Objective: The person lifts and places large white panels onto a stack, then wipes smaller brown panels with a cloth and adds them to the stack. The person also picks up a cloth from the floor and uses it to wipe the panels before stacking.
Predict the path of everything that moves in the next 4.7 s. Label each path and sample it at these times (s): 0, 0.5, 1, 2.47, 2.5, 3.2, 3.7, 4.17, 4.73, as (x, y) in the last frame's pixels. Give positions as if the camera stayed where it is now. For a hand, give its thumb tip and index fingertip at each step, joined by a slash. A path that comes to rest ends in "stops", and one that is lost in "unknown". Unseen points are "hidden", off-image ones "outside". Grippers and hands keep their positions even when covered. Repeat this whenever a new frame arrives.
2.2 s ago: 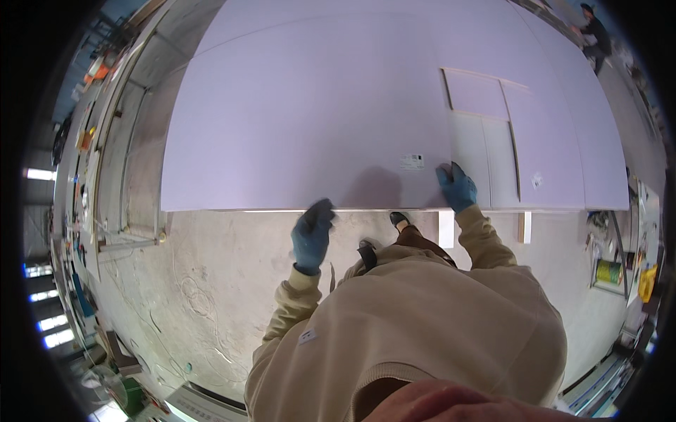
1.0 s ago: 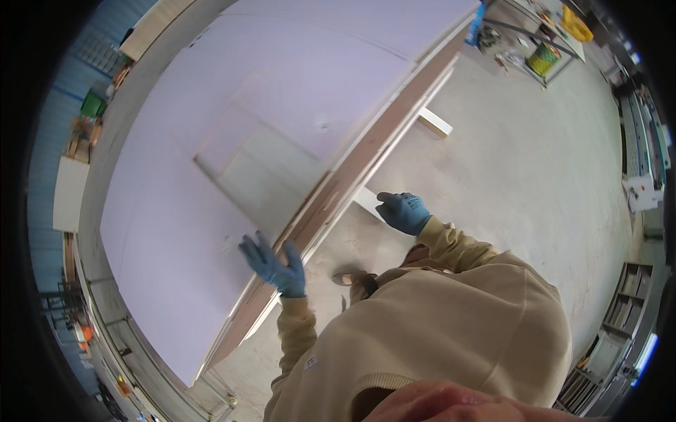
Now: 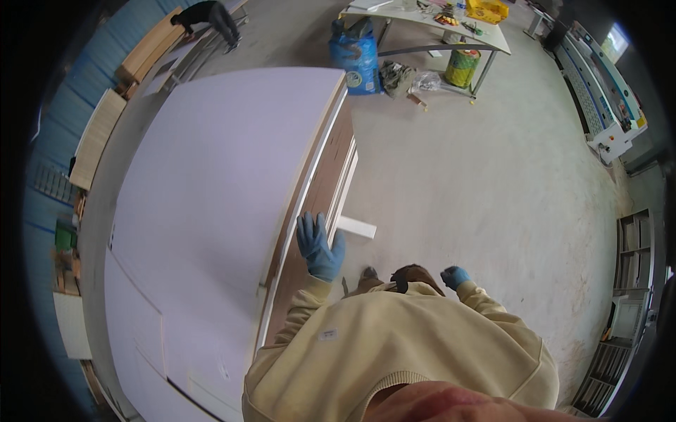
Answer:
beige wiping cloth: hidden hidden hidden (426, 14) (428, 13) outside outside (236, 6) (211, 25)
left hand: (340, 233)/(321, 215) (393, 88)/(383, 72) (382, 45)/(374, 38) (345, 37)/(339, 41) (344, 37)/(338, 42) (295, 40)/(294, 45) outside/(271, 1) (232, 7)/(238, 6) (202, 30)/(204, 32)
right hand: (440, 275)/(442, 277) (464, 199)/(467, 208) (435, 54)/(438, 56) (434, 11)/(436, 11) (437, 9)/(440, 10) outside outside (237, 7)/(235, 5) (211, 22)/(211, 24)

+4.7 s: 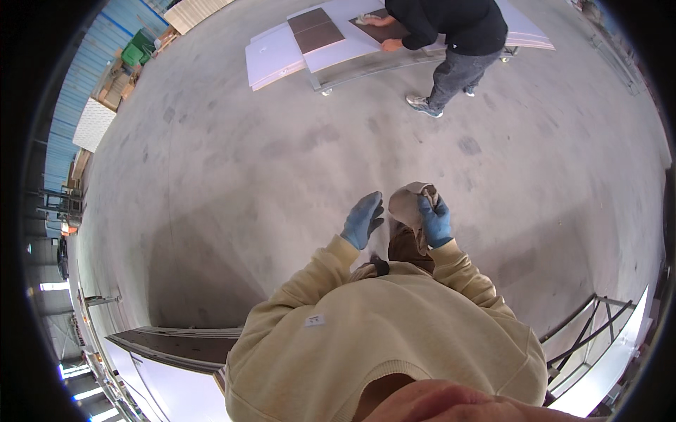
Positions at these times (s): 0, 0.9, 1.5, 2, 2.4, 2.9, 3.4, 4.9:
beige wiping cloth: (411, 208) (362, 31) (334, 6) (318, 5) (303, 10) (310, 11) (314, 13) (411, 19)
left hand: (374, 196)/(380, 195) (311, 87)/(310, 95) (303, 38)/(295, 31) (307, 33)/(299, 23) (307, 35)/(299, 26) (307, 36)/(299, 27) (294, 31)/(294, 30) (297, 47)/(286, 47)
right hand: (421, 196)/(419, 187) (360, 26)/(362, 26) (332, 5)/(335, 3) (313, 9)/(313, 8) (300, 14)/(300, 15) (304, 18)/(303, 17) (305, 22)/(304, 20) (407, 17)/(411, 18)

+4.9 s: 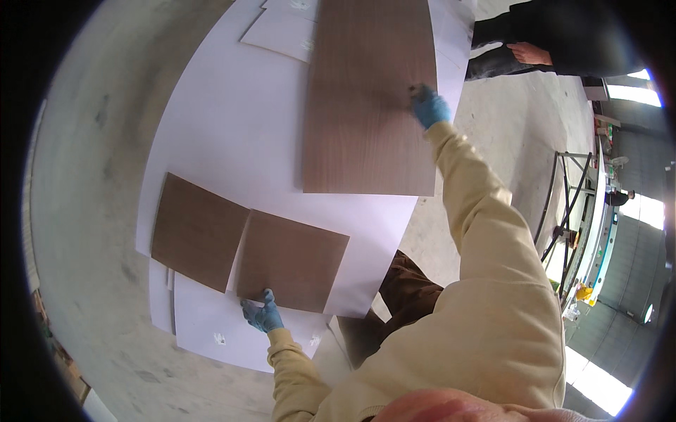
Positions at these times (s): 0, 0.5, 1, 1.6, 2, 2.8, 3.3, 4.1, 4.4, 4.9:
beige wiping cloth: (416, 95) (270, 220) (261, 280) (315, 209) (259, 219) (373, 185) stops
square brown panel with white back: (293, 261) (290, 269) (288, 251) (284, 259) (289, 281) (235, 275) (205, 237) (276, 329) (352, 341) (512, 285)
square brown panel with white back: (199, 230) (199, 230) (199, 230) (199, 230) (199, 230) (199, 230) (199, 230) (206, 281) (281, 285) (515, 216)
left hand: (267, 291)/(242, 300) (272, 288)/(257, 295) (245, 276)/(254, 290) (261, 273)/(252, 285) (258, 295)/(253, 290) (193, 310)/(198, 291) (198, 259)/(193, 272) (255, 348)/(251, 327) (332, 360)/(323, 341) (509, 309)/(506, 290)
right hand: (413, 96)/(414, 90) (277, 257)/(263, 251) (280, 306)/(266, 308) (336, 220)/(323, 207) (283, 215)/(270, 205) (307, 201)/(305, 174) (222, 206)/(219, 172) (306, 282)/(314, 246) (376, 285)/(395, 246) (512, 266)/(501, 250)

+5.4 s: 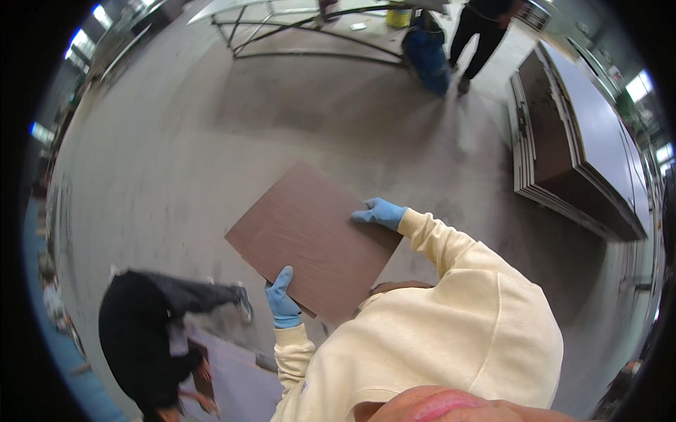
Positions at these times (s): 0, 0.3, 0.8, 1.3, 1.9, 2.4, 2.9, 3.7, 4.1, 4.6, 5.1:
square brown panel with white back: (315, 243) (394, 141) (493, 87) (516, 57) (547, 48) (547, 35) (546, 28) (546, 27) (558, 35) (585, 51) (609, 89)
square brown panel with white back: (300, 308) (340, 194) (449, 94) (483, 61) (545, 42) (544, 31) (546, 27) (523, 13) (538, 22) (564, 41) (586, 64)
left hand: (291, 271)/(284, 258) (360, 145)/(362, 140) (476, 74)/(475, 79) (502, 48)/(502, 53) (528, 40)/(528, 43) (527, 27)/(528, 31) (529, 20)/(529, 24) (517, 7)/(517, 10) (534, 17)/(534, 19) (558, 36)/(560, 38) (583, 60)/(583, 61)
right hand: (352, 216)/(353, 215) (431, 162)/(425, 166) (508, 124)/(501, 130) (531, 89)/(526, 93) (558, 69)/(555, 71) (554, 50)/(551, 54) (553, 42)/(550, 45) (555, 32)/(553, 34) (559, 39)/(560, 41) (581, 50)/(584, 51) (605, 87)/(608, 89)

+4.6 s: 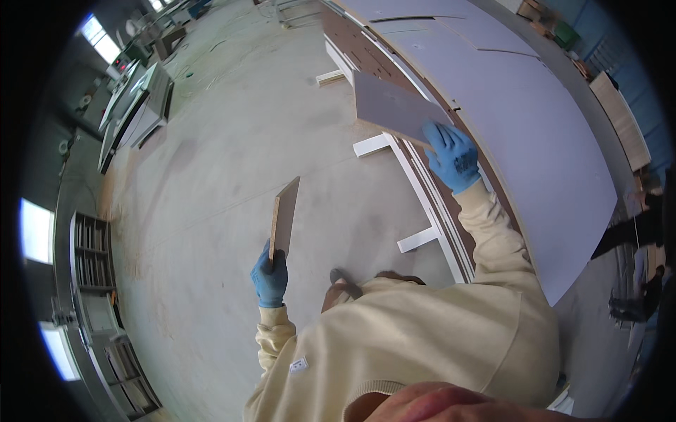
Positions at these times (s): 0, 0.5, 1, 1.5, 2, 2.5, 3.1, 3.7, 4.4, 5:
square brown panel with white back: (401, 111) (401, 34) (398, 32) (397, 29) (399, 29) (397, 30) (397, 28) (384, 21) stops
square brown panel with white back: (283, 224) (273, 85) (276, 44) (287, 19) outside outside outside outside outside outside
left hand: (279, 253)/(273, 242) (263, 117)/(261, 118) (264, 70)/(264, 72) (276, 38)/(276, 38) (299, 17)/(300, 17) outside outside outside (364, 17)/(365, 22) (367, 14)/(365, 19)
right hand: (428, 147)/(428, 123) (402, 44)/(403, 36) (391, 38)/(392, 32) (376, 38)/(384, 29) (390, 30)/(408, 28) (387, 28)/(403, 27) (388, 26)/(398, 24) (367, 13)/(372, 15) (409, 26)/(412, 18) (400, 40)/(402, 36)

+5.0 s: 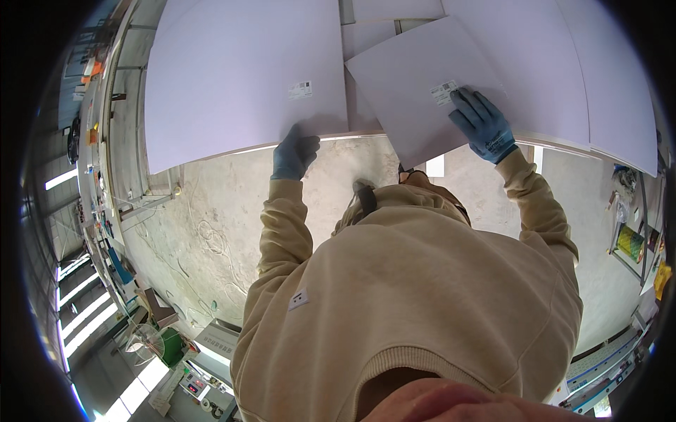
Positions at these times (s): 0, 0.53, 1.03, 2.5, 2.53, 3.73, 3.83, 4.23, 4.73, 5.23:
square brown panel with white back: (425, 90) (422, 88) (404, 74) (392, 56) stops
long narrow brown panel: hidden (579, 27) (579, 27) (579, 27) (578, 29) (614, 48) hidden (335, 223) (160, 307) (155, 276)
left hand: (296, 124)/(310, 131) (299, 126)/(313, 131) (300, 126)/(314, 132) (358, 98)/(334, 69) (360, 96)/(336, 66) (507, 44)/(512, 34) (475, 63)/(484, 43) (235, 218)/(235, 181) (227, 259)/(229, 241) (168, 265)/(169, 254)
right hand: (465, 124)/(456, 111) (447, 132)/(440, 112) (396, 134)/(399, 97) (547, 48)/(570, 48) (548, 48)/(573, 53) (568, 69)/(600, 57) (529, 71)/(555, 22) (622, 163)/(620, 151) (221, 226)/(204, 195) (188, 259)/(170, 252)

